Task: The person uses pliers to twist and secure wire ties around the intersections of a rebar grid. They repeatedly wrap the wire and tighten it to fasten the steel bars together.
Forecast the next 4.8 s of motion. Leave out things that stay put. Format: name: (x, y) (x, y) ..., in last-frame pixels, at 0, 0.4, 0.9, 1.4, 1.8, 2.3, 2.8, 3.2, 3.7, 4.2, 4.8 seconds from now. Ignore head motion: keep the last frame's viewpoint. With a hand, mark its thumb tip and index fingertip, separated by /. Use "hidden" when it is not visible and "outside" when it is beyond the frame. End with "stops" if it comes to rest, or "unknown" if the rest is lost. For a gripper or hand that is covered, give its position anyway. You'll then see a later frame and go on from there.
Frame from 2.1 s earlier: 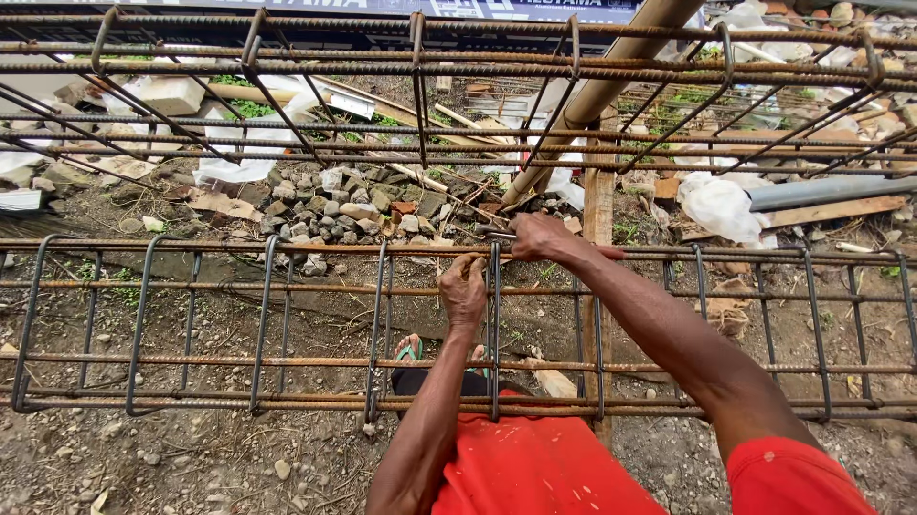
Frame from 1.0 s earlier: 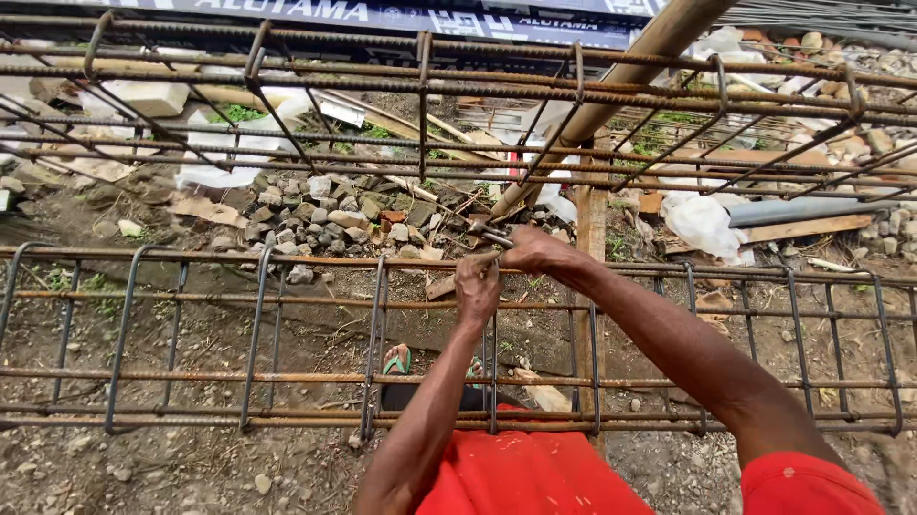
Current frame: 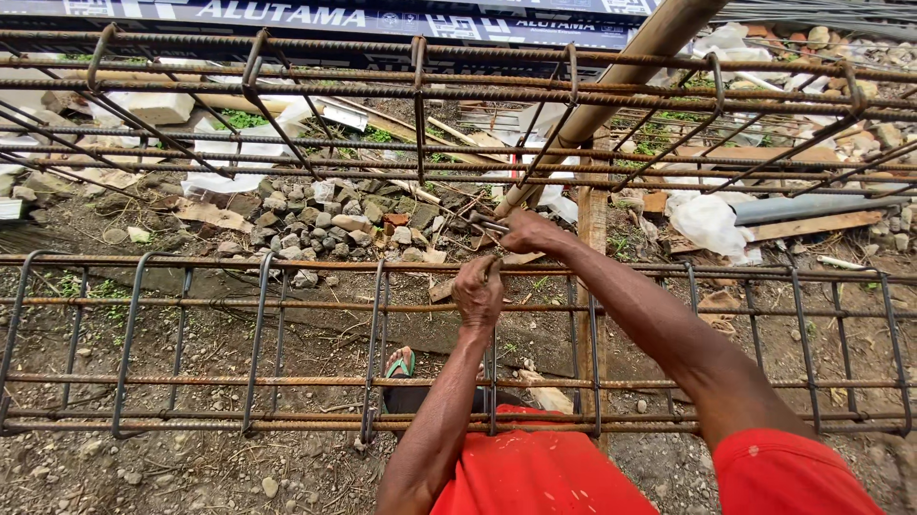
red-handled pliers: (513, 233) (536, 294) (569, 265) (552, 223) (537, 208) (543, 245) (543, 247) (552, 249) (559, 249) (543, 235) (550, 235)
left hand: (495, 260)/(495, 260) (493, 260)/(494, 257) (488, 253)/(489, 267) (481, 249)/(483, 260) (477, 248)/(473, 252) (498, 240)/(503, 241) (540, 259)/(543, 250) (541, 265)/(544, 249) (560, 255)/(550, 244) (546, 241)/(527, 214) (553, 232)/(546, 225)
right hand: (512, 242)/(514, 243) (497, 271)/(503, 270) (545, 260)/(543, 237) (579, 227)/(566, 229) (567, 218)/(542, 216) (561, 256)/(571, 245) (573, 264)/(602, 250) (577, 244)/(579, 231) (556, 267)/(579, 252) (572, 241)/(586, 240) (575, 235)/(575, 222)

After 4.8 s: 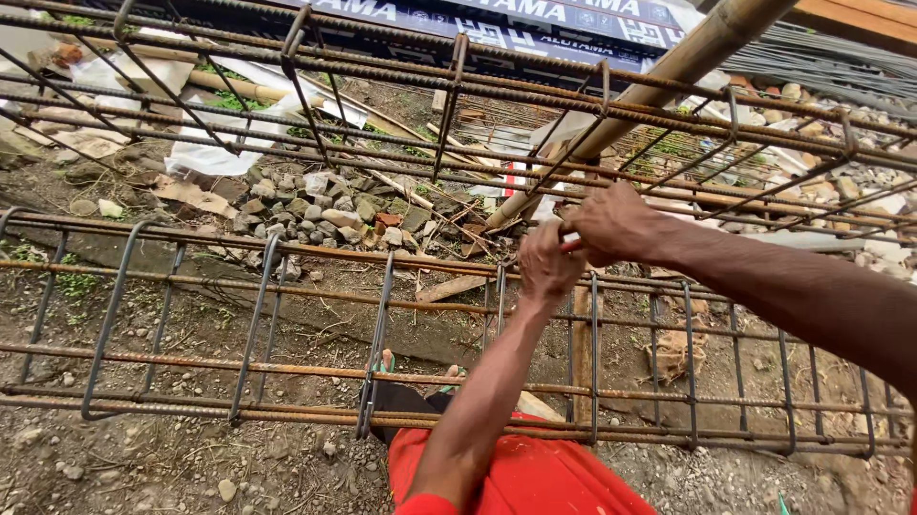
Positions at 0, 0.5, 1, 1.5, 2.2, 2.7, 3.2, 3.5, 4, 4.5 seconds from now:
red-handled pliers: (570, 242) (581, 252) (590, 373) (571, 501) (492, 507) outside outside outside outside outside
left hand: (571, 239)/(567, 232) (579, 262)/(574, 254) (594, 397)/(564, 381) (539, 476)/(537, 441) (447, 479)/(441, 485) outside (339, 512)/outside outside (330, 455)/(331, 463) (358, 439)/(349, 420)
right hand: (597, 242)/(597, 231) (607, 250)/(617, 250) (608, 381)/(614, 367) (540, 446)/(515, 469) (454, 461)/(455, 496) (381, 475)/(410, 506) outside/(346, 514) outside outside outside

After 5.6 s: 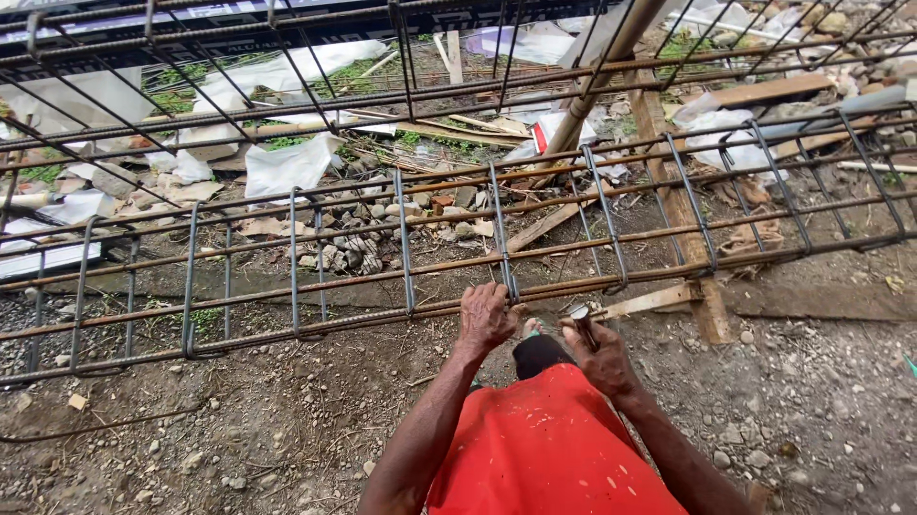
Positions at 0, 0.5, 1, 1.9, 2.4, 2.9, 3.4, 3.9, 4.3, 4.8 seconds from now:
red-handled pliers: (587, 335) (587, 278) (567, 250) (525, 203) (523, 196) (515, 215) (516, 198) (513, 200) (513, 215) (515, 210)
thin steel tie wire: hidden (514, 282) (511, 183) (488, 166) (491, 147) (492, 138) (484, 150) (485, 161) (484, 178) (484, 172)
left hand: (523, 309)/(507, 299) (510, 277)/(506, 274) (522, 181)/(527, 190) (497, 163)/(491, 169) (491, 140)/(490, 147) (484, 138)/(482, 140) (476, 147)/(479, 153) (473, 157)/(475, 160) (474, 174)/(478, 175) (485, 174)/(482, 171)
right hand: (563, 329)/(560, 322) (561, 253)/(557, 250) (547, 223)/(542, 219) (507, 173)/(507, 175) (503, 171)/(504, 168) (499, 196)/(498, 195) (500, 175)/(503, 175) (493, 162)/(494, 175) (491, 178)/(498, 193) (490, 174)/(497, 190)

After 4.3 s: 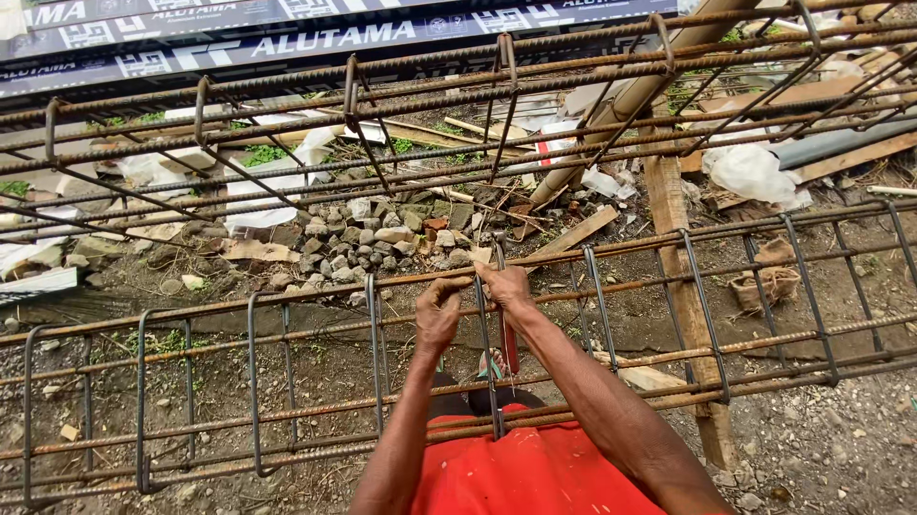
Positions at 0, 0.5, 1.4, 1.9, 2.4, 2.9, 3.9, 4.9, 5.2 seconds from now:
red-handled pliers: (506, 312) (507, 307) (507, 308) (506, 307) (519, 292) (526, 264) (505, 269) (530, 203) (519, 197)
thin steel tie wire: (473, 278) (473, 269) (474, 265) (472, 257) (477, 260) (478, 260) (474, 262) (474, 255) (474, 253)
left hand: (459, 287)/(464, 288) (472, 284)/(470, 270) (476, 273)/(472, 255) (472, 251)/(462, 242) (471, 256)/(475, 254) (483, 262)/(477, 264) (477, 265)/(478, 266) (467, 246)/(472, 253) (467, 248)/(471, 252)
right hand: (481, 268)/(490, 282) (480, 266)/(488, 280) (480, 271)/(486, 282) (480, 269)/(486, 279) (487, 270)/(486, 272) (494, 265)/(498, 263) (472, 244)/(474, 248) (548, 206)/(533, 214) (534, 216)/(515, 212)

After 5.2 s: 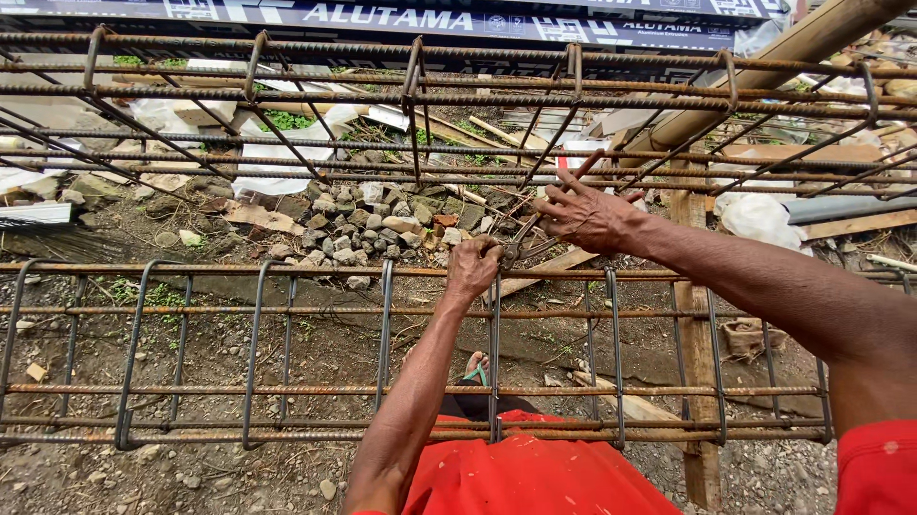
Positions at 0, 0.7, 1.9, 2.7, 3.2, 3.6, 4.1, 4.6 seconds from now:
red-handled pliers: (556, 209) (552, 213) (544, 238) (561, 284) (557, 343) (572, 322) (588, 286) (584, 240)
left hand: (494, 252)/(497, 256) (491, 247)/(492, 254) (511, 247)/(517, 243) (562, 299)/(558, 267) (550, 336)/(556, 327) (564, 327)/(574, 307) (573, 288)/(572, 275) (562, 266)/(566, 236)
right hand: (568, 231)/(549, 224) (588, 224)/(551, 228) (561, 250)/(569, 239) (607, 308)/(597, 292) (567, 369)/(578, 356) (578, 362)/(602, 347) (605, 299)/(598, 277) (616, 252)/(618, 235)

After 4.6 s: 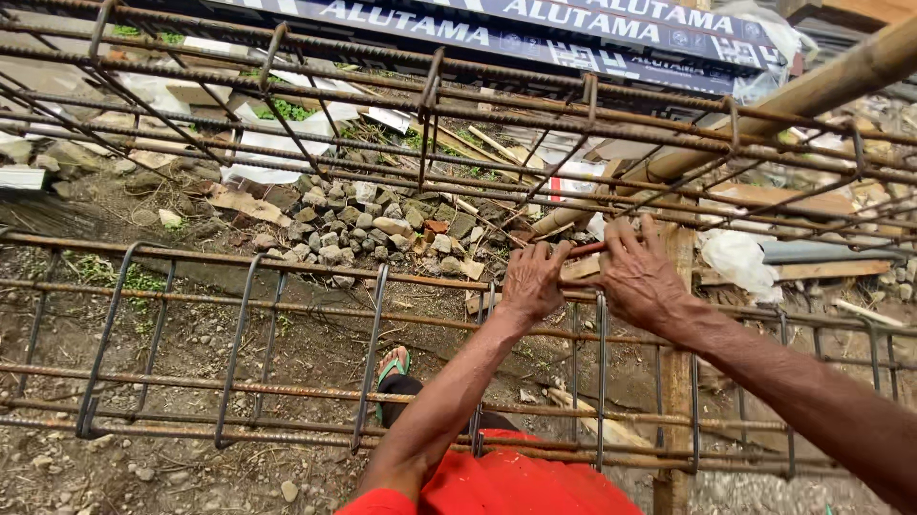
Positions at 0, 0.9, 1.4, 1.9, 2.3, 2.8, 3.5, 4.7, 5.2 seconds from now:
red-handled pliers: (582, 265) (573, 269) (571, 304) (574, 293) (575, 277) (575, 271) (576, 266) (581, 261) (574, 299)
left hand: (556, 287)/(564, 258) (559, 288)/(546, 271) (544, 293)/(554, 286) (546, 295)/(557, 273) (564, 287)/(560, 258) (541, 285)/(545, 267) (551, 269)/(562, 258) (557, 280)/(576, 253) (550, 304)/(570, 295)
right hand: (613, 279)/(615, 262) (599, 272)/(612, 261) (591, 317)/(602, 338) (605, 311)/(619, 307) (606, 289)/(617, 293) (621, 291)/(623, 277) (584, 276)/(613, 275) (597, 250)/(614, 255) (584, 302)/(600, 304)

